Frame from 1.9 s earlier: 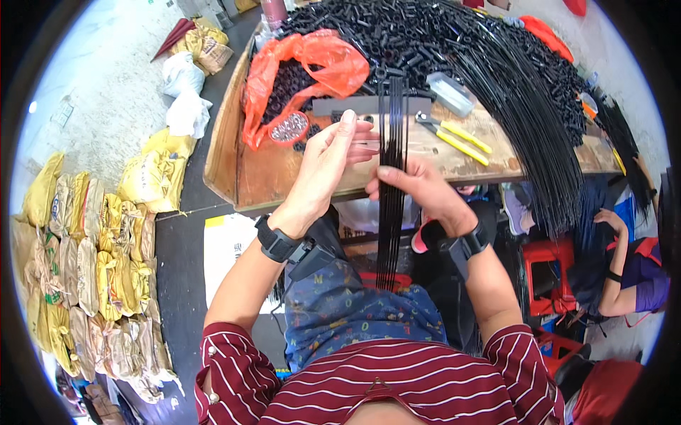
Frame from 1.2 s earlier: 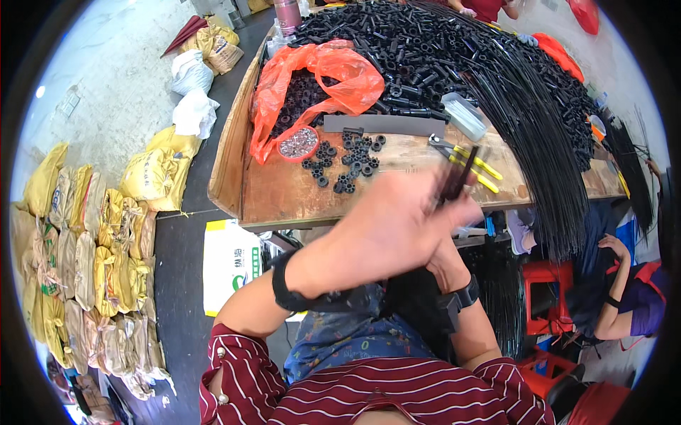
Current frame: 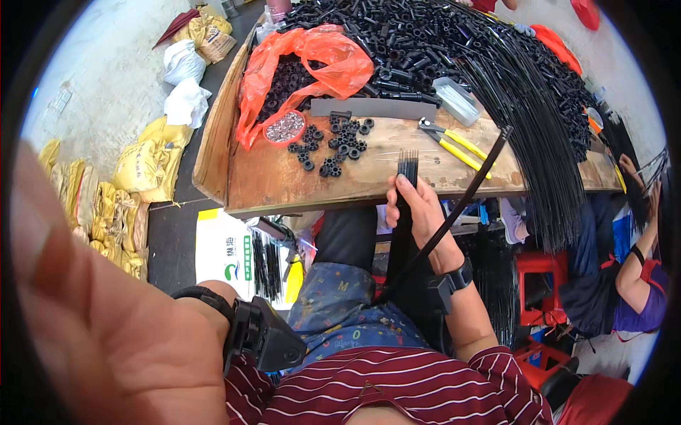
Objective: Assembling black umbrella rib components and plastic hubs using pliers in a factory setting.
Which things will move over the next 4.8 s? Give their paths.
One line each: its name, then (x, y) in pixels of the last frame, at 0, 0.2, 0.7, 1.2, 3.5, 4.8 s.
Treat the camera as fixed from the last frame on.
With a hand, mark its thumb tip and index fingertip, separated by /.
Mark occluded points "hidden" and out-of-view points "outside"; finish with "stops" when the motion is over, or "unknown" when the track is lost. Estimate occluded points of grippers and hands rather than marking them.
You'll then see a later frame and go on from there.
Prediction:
bundle of black umbrella ribs: (402, 239) (405, 238) (407, 240) hidden (403, 244) (418, 241)
left hand: (174, 328)/(118, 262) (161, 329)/(96, 234) (104, 367)/(59, 258) unknown

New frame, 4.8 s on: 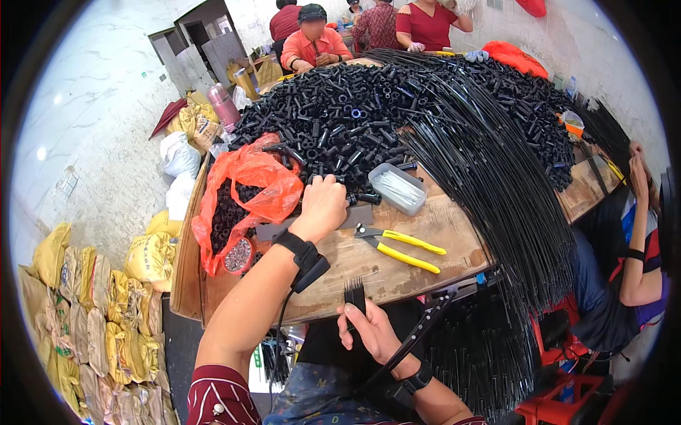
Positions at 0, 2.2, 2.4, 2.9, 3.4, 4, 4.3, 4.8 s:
bundle of black umbrella ribs: (367, 345) (359, 350) (345, 354) (338, 350) stops
long black plastic runner hub: hidden (306, 244) (287, 266) (286, 275) (276, 275) (279, 277) (276, 282) (277, 308)
short black plastic hub: hidden (333, 255) (316, 278) (315, 287) (306, 286) (308, 289) stops
left hand: (343, 203)/(339, 198) (334, 248)/(338, 238) (318, 275)/(320, 264) (316, 290)/(317, 271) (306, 287)/(308, 269) (307, 290)/(309, 274) (296, 285)/(308, 276) (293, 302)/(307, 282)
right hand: (347, 306)/(339, 312) (350, 314)/(341, 320) (338, 318)/(329, 323) (326, 319)/(324, 310) (319, 321)/(319, 314) stops

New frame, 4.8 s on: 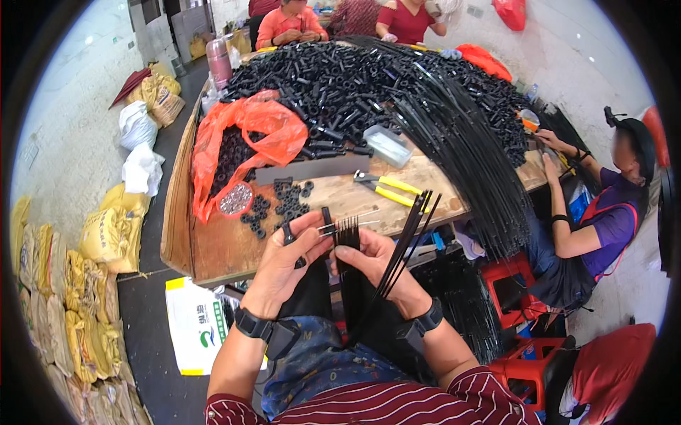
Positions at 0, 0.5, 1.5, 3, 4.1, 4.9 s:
bundle of black umbrella ribs: (351, 278) (354, 276) (350, 278) (330, 269) (344, 274) (340, 279)
long black plastic runner hub: (292, 240) (296, 241) (299, 232) (285, 233) (267, 202) (317, 200)
left hand: (312, 230)/(320, 214) (322, 236)/(325, 211) (329, 229)/(329, 215) (310, 232)/(317, 216) (297, 189)/(313, 182) (316, 199)/(319, 184)
right hand: (339, 248)/(332, 243) (342, 243)/(336, 238) (338, 245)/(331, 232) (331, 238)/(322, 240) (344, 239)/(328, 237) (338, 242)/(318, 236)

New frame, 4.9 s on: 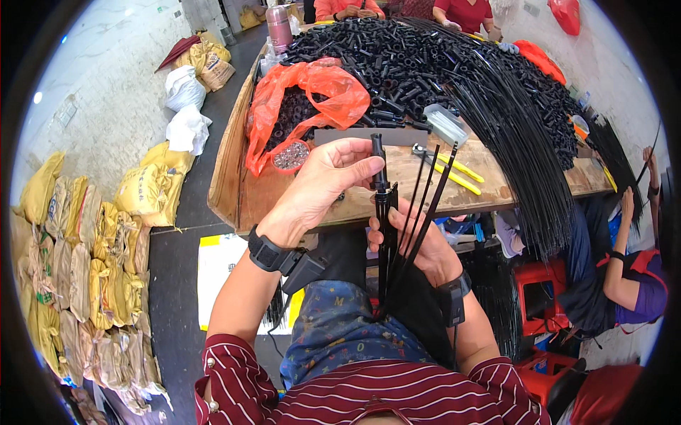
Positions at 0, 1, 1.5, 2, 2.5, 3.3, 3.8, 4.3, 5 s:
long black plastic runner hub: (379, 164) (378, 163) (380, 168) (376, 171) (373, 174) (369, 175) (367, 178) (370, 176) (382, 171)
left hand: (379, 162)/(382, 149) (380, 169)/(389, 146) (378, 172)/(391, 148) (375, 178)/(385, 152) (372, 181)/(382, 154) (376, 209)/(381, 184) (373, 207)/(380, 185) (383, 207)/(383, 185) (379, 197)/(384, 179)
right hand: (393, 209)/(374, 201) (397, 212)/(372, 204) (398, 213)/(376, 207) (396, 215)/(371, 207) (394, 217)/(370, 210) (389, 214)/(369, 210) (391, 217)/(369, 213) (390, 216)/(370, 215) (394, 210)/(377, 197)

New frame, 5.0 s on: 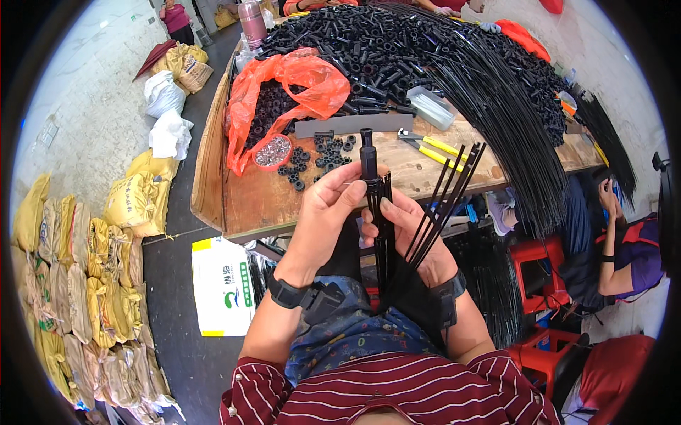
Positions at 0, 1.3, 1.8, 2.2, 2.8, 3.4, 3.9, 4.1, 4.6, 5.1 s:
bundle of black umbrella ribs: (385, 244) (382, 227) (380, 222) (381, 213) (459, 233) (522, 228) (519, 210) (522, 214) (518, 202) (508, 210)
long black plastic runner hub: (368, 159) (392, 150) (390, 146) (390, 148) (489, 180) hidden hidden hidden hidden hidden
left hand: (367, 187)/(371, 167) (389, 177)/(398, 169) (386, 164)/(400, 163) (390, 163)/(399, 164) (482, 195)/(484, 193) (526, 223)/(523, 224) (527, 221)/(522, 221) (525, 226)/(521, 230) (520, 218)/(514, 220) (513, 210)/(505, 213)
right hand: (383, 199)/(364, 187) (390, 194)/(391, 176) (388, 192)/(385, 177) (389, 192)/(391, 178) (485, 220)/(481, 203) (512, 231)/(512, 217) (508, 228)/(504, 216) (510, 234)/(508, 223) (508, 231)/(506, 216) (503, 228)/(498, 233)

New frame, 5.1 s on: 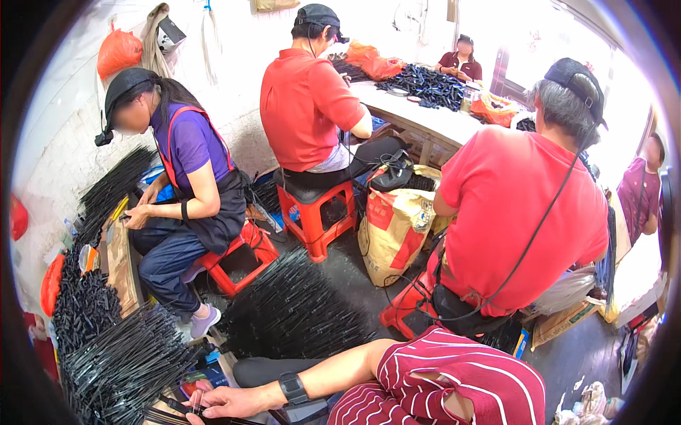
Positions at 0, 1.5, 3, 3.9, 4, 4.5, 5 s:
bundle of black umbrella ribs: (191, 412) outside outside outside stops
left hand: (189, 413)/(194, 403) outside unknown
right hand: (207, 417)/(212, 412) outside outside outside outside outside outside

